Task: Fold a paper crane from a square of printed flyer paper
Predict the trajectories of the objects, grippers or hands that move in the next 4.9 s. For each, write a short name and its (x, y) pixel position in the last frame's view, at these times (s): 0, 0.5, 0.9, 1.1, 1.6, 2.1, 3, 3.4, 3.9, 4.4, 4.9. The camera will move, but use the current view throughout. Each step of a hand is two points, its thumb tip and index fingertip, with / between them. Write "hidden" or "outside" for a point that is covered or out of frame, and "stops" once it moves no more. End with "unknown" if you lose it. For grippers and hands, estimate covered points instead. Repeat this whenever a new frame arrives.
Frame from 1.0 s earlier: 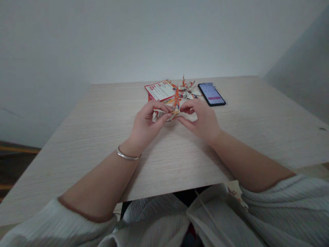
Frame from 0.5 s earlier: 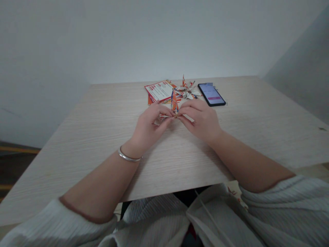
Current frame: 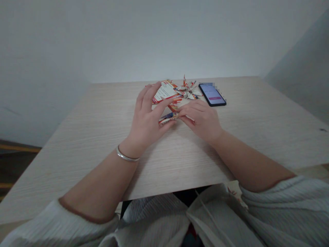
left hand: (176, 121)/(175, 101) (171, 116)/(169, 102) (168, 114)/(170, 109) (169, 113)/(171, 111) (172, 115)/(172, 114) (171, 116)/(171, 118) (172, 116)/(171, 117) (171, 117)/(169, 119) (169, 116)/(167, 118) (165, 114)/(170, 116) (167, 121)/(176, 127)
right hand: (177, 116)/(177, 120) (181, 114)/(179, 112) (180, 113)/(178, 112) (180, 113)/(178, 113) (182, 111)/(180, 113) (178, 114)/(179, 116) (178, 116)/(176, 119) (179, 116)/(178, 118) (183, 114)/(180, 116) (183, 112)/(181, 105) (184, 108)/(184, 97)

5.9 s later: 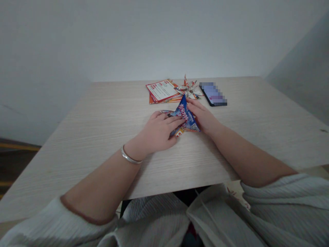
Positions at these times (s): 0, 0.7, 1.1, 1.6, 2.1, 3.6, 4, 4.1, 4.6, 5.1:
folded printed flyer paper: (183, 118) (181, 122) (180, 119) (178, 122) (173, 126) (175, 118) stops
left hand: (178, 135)/(184, 123) (181, 136)/(181, 125) (181, 133)/(179, 121) (182, 132)/(178, 122) (172, 116)/(170, 105) (185, 134)/(179, 127) (184, 137)/(178, 128) (184, 137)/(178, 127) (184, 137)/(179, 126) (182, 135)/(178, 129)
right hand: (184, 105)/(178, 101) (184, 115)/(180, 118) (183, 115)/(180, 114) (180, 121)/(183, 115) (177, 123)/(178, 119) (182, 118)/(185, 118) (182, 119)/(182, 116) stops

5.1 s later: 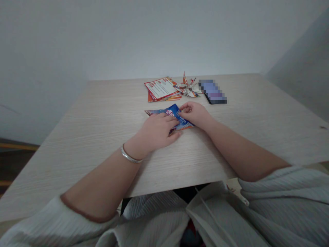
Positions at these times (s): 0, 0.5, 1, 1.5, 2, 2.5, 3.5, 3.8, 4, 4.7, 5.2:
folded printed flyer paper: (175, 117) (175, 117) (174, 117) (174, 116) (170, 118) (168, 118) (170, 113) (167, 109) (167, 110) (172, 108) (171, 110)
left hand: (181, 132)/(177, 126) (177, 131)/(176, 128) (177, 133)/(177, 128) (176, 131)/(176, 126) (179, 128)/(168, 99) (176, 135)/(165, 98) (177, 131)/(167, 90) (177, 120)/(166, 87) (175, 120)/(169, 99) (174, 110)/(173, 107) (176, 115)/(174, 105)
right hand: (179, 115)/(179, 112) (178, 115)/(175, 113) (179, 116)/(179, 111) (178, 115)/(179, 116) (177, 129)/(175, 118) (175, 127)/(172, 124) (174, 119)/(174, 118) (174, 116)/(175, 110) (174, 115)/(174, 110) (178, 109)/(177, 109) (178, 110)/(178, 109)

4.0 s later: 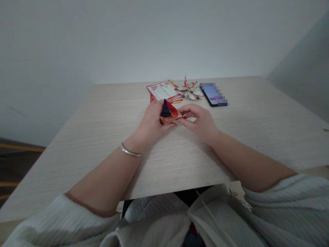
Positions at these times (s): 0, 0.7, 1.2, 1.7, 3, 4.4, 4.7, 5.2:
folded printed flyer paper: (169, 114) (174, 113) (173, 115) (175, 113) (176, 113) (176, 112) (176, 110) (175, 107)
left hand: (177, 124)/(171, 103) (176, 115)/(175, 112) (178, 119)/(176, 110) (175, 114)/(173, 112) (174, 116)/(174, 118) (171, 116)/(170, 120) (171, 116)/(169, 120) (167, 112)/(170, 111)
right hand: (176, 120)/(176, 115) (180, 114)/(179, 114) (180, 114)/(180, 113) (179, 114)/(178, 115) (178, 116)/(178, 119) (181, 115)/(180, 118) (182, 114)/(180, 116) (184, 108)/(187, 107)

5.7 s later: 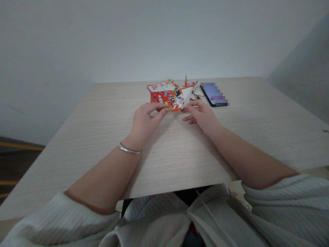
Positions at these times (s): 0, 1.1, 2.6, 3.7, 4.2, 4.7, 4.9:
folded printed flyer paper: (174, 99) (172, 106) (175, 109) (177, 108) (177, 110) (175, 112) (175, 113)
left hand: (167, 109)/(168, 108) (175, 117)/(172, 112) (172, 112)/(168, 110) (176, 121)/(174, 114) unknown
right hand: (183, 104)/(187, 107) (178, 112)/(187, 105) (178, 113)/(180, 110) (174, 123)/(176, 113) (173, 124)/(176, 113) (174, 125)/(174, 118) (173, 125)/(174, 119)

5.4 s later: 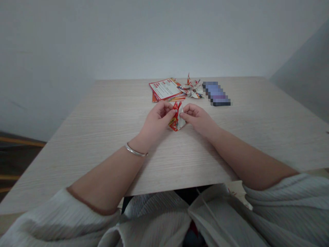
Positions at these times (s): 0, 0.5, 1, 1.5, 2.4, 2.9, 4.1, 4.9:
folded printed flyer paper: (177, 116) (178, 119) (180, 122) (182, 118) (177, 114) (176, 113) (174, 116) (183, 113)
left hand: (177, 112)/(173, 112) (178, 113)/(174, 113) (176, 116)/(177, 117) (181, 119)/(180, 115) (179, 117)/(175, 114) (178, 119)/(172, 108) (175, 110)/(174, 112) (178, 125)/(182, 117)
right hand: (176, 114)/(182, 115) (177, 112)/(181, 113) (178, 115)/(182, 115) (181, 110)/(182, 111) (178, 113)/(178, 113) (176, 117)/(176, 110) (175, 131)/(177, 116) (185, 115)/(189, 113)

